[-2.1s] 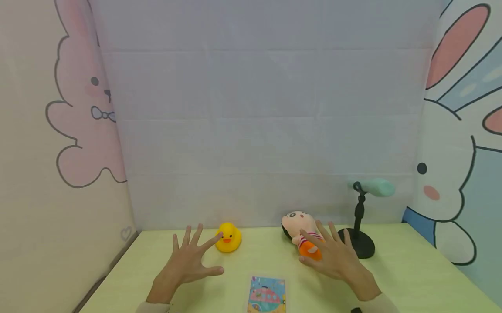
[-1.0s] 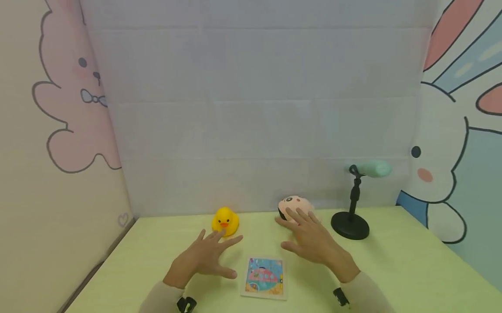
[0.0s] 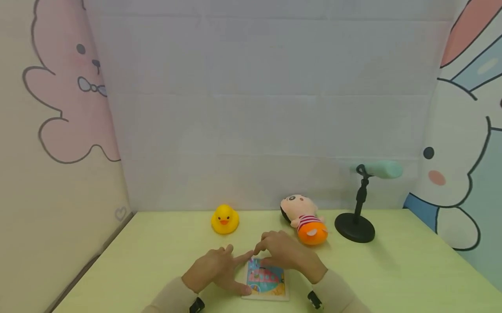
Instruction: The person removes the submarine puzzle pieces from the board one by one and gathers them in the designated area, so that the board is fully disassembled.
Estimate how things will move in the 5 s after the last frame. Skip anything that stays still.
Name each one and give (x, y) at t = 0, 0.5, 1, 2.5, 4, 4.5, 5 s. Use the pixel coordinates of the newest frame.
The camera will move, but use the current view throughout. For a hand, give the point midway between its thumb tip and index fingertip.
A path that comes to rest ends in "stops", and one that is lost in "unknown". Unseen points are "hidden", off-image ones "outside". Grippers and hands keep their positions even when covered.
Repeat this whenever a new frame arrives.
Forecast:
blue and pink corner puzzle piece: (253, 264) (253, 264) (254, 264) (254, 257) (292, 262) stops
right hand: (256, 261) (252, 270) (250, 269) (253, 254) (291, 257) (293, 255) (285, 255)

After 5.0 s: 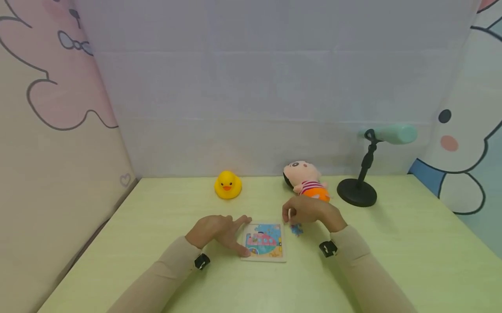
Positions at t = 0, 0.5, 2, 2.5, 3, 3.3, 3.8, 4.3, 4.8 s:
blue edge puzzle piece: (264, 229) (264, 229) (263, 228) (263, 228) (268, 227) (280, 227) (304, 224) (313, 231) (316, 230)
right hand: (287, 223) (273, 230) (259, 235) (258, 232) (265, 222) (278, 222) (300, 220) (311, 227) (312, 225)

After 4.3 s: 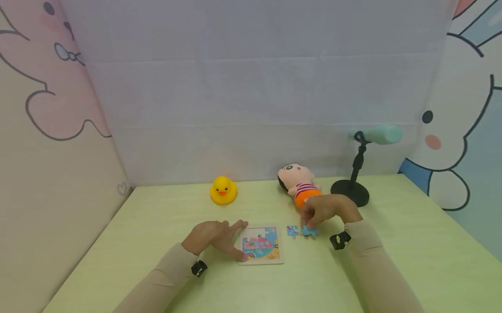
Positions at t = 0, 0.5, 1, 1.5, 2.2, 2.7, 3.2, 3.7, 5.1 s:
light blue corner puzzle piece: (271, 232) (271, 232) (271, 232) (271, 232) (271, 232) (271, 232) (271, 233) (269, 232) (284, 224)
right hand: (307, 228) (308, 226) (309, 225) (302, 220) (283, 223) (272, 233) (269, 236) (268, 237) (280, 217)

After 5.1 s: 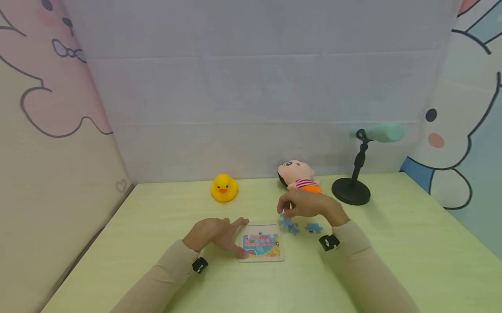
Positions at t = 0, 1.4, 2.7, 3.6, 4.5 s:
light blue corner puzzle piece: (285, 223) (330, 225) (333, 227) stops
right hand: (281, 216) (323, 220) (327, 220) (298, 216) (269, 222)

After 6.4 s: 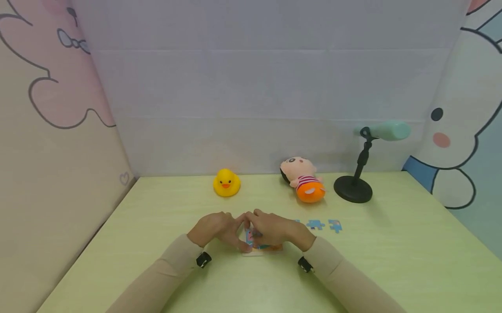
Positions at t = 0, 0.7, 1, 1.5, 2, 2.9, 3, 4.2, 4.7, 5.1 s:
pink and blue edge puzzle piece: (251, 235) (259, 235) (266, 233) (280, 234) (295, 236) (297, 239) stops
right hand: (247, 235) (260, 234) (268, 231) (278, 233) (290, 236) (293, 236) (293, 236) (271, 232) (265, 234) (262, 235)

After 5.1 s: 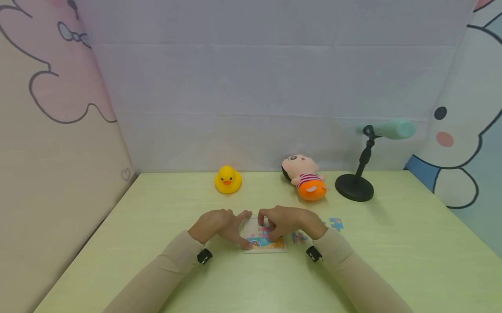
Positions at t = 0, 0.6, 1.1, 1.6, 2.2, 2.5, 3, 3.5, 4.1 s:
pink puzzle piece with submarine windows: (265, 232) (265, 232) (265, 231) (267, 231) (281, 229) (297, 225) (308, 229) (319, 237) (320, 238)
right hand: (263, 233) (262, 234) (263, 230) (265, 226) (281, 223) (294, 224) (308, 225) (317, 228) (316, 230)

